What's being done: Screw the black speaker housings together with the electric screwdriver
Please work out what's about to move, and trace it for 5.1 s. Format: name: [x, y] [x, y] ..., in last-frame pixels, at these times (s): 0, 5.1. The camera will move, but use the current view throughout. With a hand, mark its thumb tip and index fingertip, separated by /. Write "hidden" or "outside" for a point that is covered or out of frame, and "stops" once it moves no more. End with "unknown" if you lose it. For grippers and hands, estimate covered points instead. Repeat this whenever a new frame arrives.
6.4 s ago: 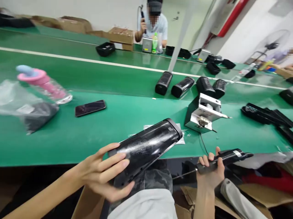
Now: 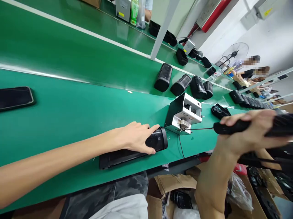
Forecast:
black speaker housing: [134, 149] [142, 142]
black electric screwdriver: [254, 127] outside
left hand: [154, 152]/[158, 125] [138, 147]/[149, 127]
right hand: [271, 119]/[265, 121] [292, 135]/[265, 144]

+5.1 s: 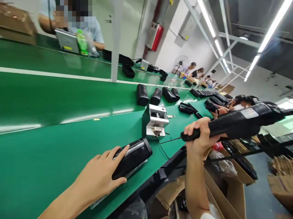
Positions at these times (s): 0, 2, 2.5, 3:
black speaker housing: [123, 165] [113, 180] [112, 184] [111, 180]
black electric screwdriver: [231, 123] hidden [173, 126] [190, 106]
left hand: [120, 172]/[127, 146] [136, 178]/[144, 166] [134, 180]/[142, 167] [134, 185]/[142, 166]

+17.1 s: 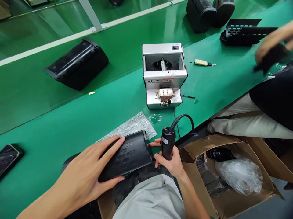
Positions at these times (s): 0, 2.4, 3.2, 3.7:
black speaker housing: [112, 159] [123, 159] [118, 150] [123, 149]
left hand: [120, 173]/[122, 138] [135, 149]/[136, 121] [131, 153]/[132, 119] [132, 161]/[137, 125]

